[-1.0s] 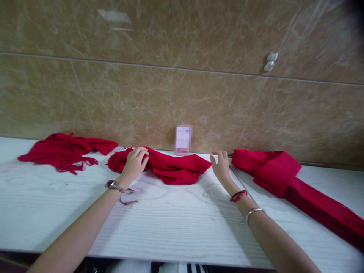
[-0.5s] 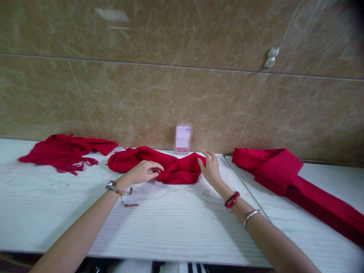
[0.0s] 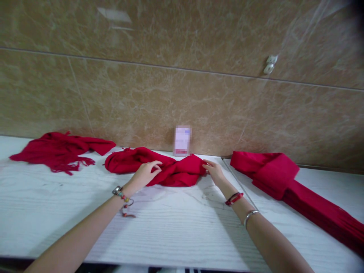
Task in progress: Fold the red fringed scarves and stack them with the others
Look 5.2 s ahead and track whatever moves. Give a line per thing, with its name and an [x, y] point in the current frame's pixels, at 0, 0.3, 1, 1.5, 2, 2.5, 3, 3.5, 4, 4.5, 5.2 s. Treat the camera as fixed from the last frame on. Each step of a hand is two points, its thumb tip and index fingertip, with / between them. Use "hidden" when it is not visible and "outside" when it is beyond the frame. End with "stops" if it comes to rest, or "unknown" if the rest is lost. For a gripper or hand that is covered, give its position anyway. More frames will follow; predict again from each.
red fringed scarf: [167, 169] [168, 171] [171, 180] [168, 178] [168, 177] [169, 181] [172, 179] [172, 179] [172, 178] [169, 179] [169, 177]
left hand: [160, 168]/[162, 164] [161, 168]/[162, 163] [168, 175]/[168, 172] [157, 163]/[158, 164] [155, 162]/[154, 166] [159, 171]/[155, 173] [143, 170]/[141, 173] [157, 168]/[156, 164] [156, 166]/[157, 167] [157, 166]/[156, 169] [148, 167]/[151, 166]

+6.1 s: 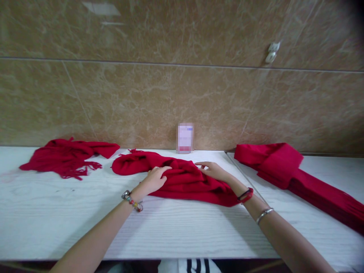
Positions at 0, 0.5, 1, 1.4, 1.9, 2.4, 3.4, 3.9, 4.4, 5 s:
red fringed scarf: [179, 179] [180, 180] [179, 175] [184, 172] [186, 181] [182, 182] [181, 176] [186, 182] [180, 184] [180, 179]
left hand: [163, 176]/[170, 167] [171, 173]/[171, 178] [157, 159]/[153, 162] [136, 151]/[132, 151] [150, 166]/[152, 166] [165, 174]/[164, 171] [132, 154]/[134, 154] [145, 168]/[150, 168] [163, 169]/[163, 172] [155, 158]/[156, 161]
right hand: [199, 170]/[194, 165] [198, 165]/[197, 165] [205, 155]/[205, 157] [223, 146]/[224, 147] [207, 161]/[205, 162] [192, 170]/[189, 172] [213, 149]/[213, 152] [201, 165]/[199, 166] [186, 171]/[185, 173] [193, 163]/[193, 165]

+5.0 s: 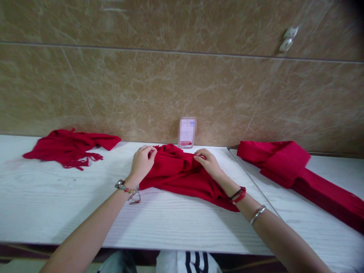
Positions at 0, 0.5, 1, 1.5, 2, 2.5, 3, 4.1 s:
red fringed scarf: [180, 174] [177, 171] [180, 181] [176, 180] [178, 179] [172, 169] [179, 180] [180, 180]
left hand: [155, 151]/[157, 154] [129, 143]/[132, 145] [151, 152]/[152, 150] [157, 152]/[159, 155] [168, 145]/[168, 145] [126, 116]/[128, 117] [152, 149]/[146, 151] [156, 157]/[154, 155]
right hand: [194, 158]/[194, 159] [215, 149]/[213, 152] [199, 152]/[196, 150] [184, 146]/[185, 148] [187, 141]/[186, 142] [212, 120]/[210, 124] [202, 148]/[205, 150] [212, 150]/[215, 151]

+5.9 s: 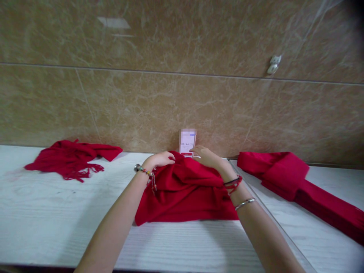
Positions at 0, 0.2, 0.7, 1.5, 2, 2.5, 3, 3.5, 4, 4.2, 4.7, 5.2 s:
red fringed scarf: [184, 191] [183, 192] [188, 187] [190, 187] [190, 187] [198, 179] [196, 188] [200, 183] [200, 176] [196, 176] [191, 184] [196, 182]
left hand: [175, 162]/[176, 165] [173, 161]/[176, 164] [175, 161]/[177, 163] [179, 156]/[177, 159] [174, 161]/[173, 162] [170, 157]/[171, 159] [181, 154]/[182, 158] [182, 167]/[180, 169] [174, 159]/[177, 162] [161, 148]/[164, 151] [175, 145]/[178, 149] [173, 161]/[172, 162]
right hand: [193, 157]/[188, 153] [183, 161]/[176, 157] [197, 147]/[194, 148] [199, 151]/[195, 147] [196, 147]/[194, 147] [227, 130]/[227, 132] [188, 157]/[182, 150] [203, 139]/[203, 143] [232, 126]/[231, 132] [237, 124]/[235, 128] [195, 150]/[192, 146] [202, 135]/[201, 138]

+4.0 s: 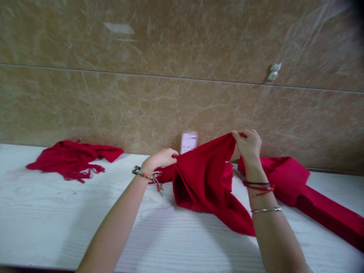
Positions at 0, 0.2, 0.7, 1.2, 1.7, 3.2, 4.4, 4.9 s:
red fringed scarf: [202, 179] [199, 179] [194, 187] [198, 185] [199, 186] [199, 189] [198, 184] [196, 183]
left hand: [175, 161]/[178, 165] [163, 150]/[166, 153] [177, 147]/[180, 151] [175, 163]/[174, 164] [179, 157]/[177, 161] [178, 167]/[176, 162] [176, 154]/[175, 158] [173, 162]/[174, 164]
right hand: [234, 130]/[233, 135] [238, 128]/[237, 132] [197, 153]/[194, 148] [205, 138]/[203, 141] [192, 156]/[188, 143] [194, 161]/[192, 157] [205, 153]/[204, 149] [193, 154]/[193, 157]

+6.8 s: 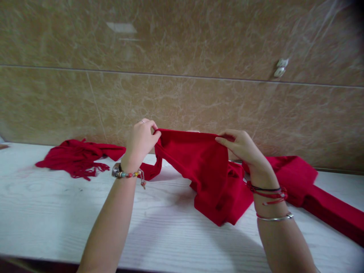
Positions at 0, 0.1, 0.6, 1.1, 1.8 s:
red fringed scarf: [208, 171] [207, 171] [207, 183] [204, 186] [212, 173]
left hand: [157, 131]/[160, 132] [158, 133]/[161, 134] [170, 163]/[172, 165] [181, 156]/[182, 158] [166, 144]/[170, 146]
right hand: [216, 138]/[214, 140] [217, 136]/[216, 138] [201, 158]/[198, 158] [189, 158]/[187, 158] [223, 136]/[224, 135]

